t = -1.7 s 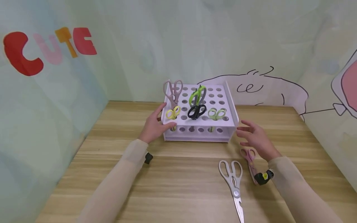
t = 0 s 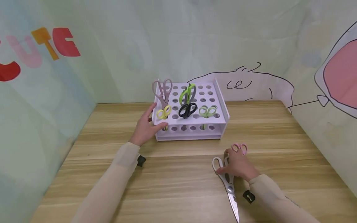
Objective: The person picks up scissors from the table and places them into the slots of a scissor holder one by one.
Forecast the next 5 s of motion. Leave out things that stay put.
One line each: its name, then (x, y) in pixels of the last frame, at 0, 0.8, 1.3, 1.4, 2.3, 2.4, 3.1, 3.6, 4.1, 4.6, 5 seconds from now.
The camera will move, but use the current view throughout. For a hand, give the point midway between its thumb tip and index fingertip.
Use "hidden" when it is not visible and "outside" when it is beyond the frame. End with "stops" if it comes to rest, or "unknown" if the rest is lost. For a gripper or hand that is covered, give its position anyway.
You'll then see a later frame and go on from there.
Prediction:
large white scissors: (230, 186) (230, 186) (230, 187) (230, 187) (225, 169) (225, 163) (234, 127) (238, 110) (237, 96) (233, 89) (226, 92)
right hand: (213, 161) (214, 161) (215, 160) (214, 160) (219, 143) (222, 139) (241, 107) (249, 93) (249, 80) (245, 75) (236, 75)

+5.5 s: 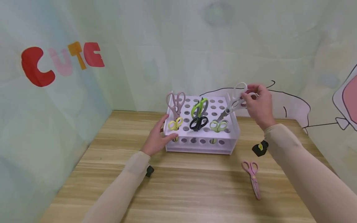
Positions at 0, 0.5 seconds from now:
right hand: (236, 91) (224, 92)

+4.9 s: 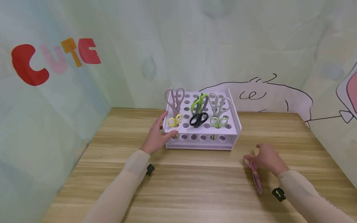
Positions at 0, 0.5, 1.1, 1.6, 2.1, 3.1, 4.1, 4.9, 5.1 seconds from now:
pink craft scissors: (255, 173) (255, 173) (255, 173) (254, 173) (250, 169) (249, 132) (245, 107) (242, 100) (238, 98)
right hand: (244, 151) (244, 161) (244, 163) (240, 163) (237, 157) (240, 121) (243, 95) (240, 90) (236, 89)

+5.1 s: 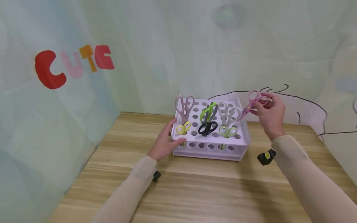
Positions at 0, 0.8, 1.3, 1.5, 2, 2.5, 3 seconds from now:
pink craft scissors: (249, 108) (241, 109) (238, 112) (237, 114) stops
right hand: (247, 98) (238, 102) (235, 108) (234, 111) (232, 112) (230, 115) (228, 116)

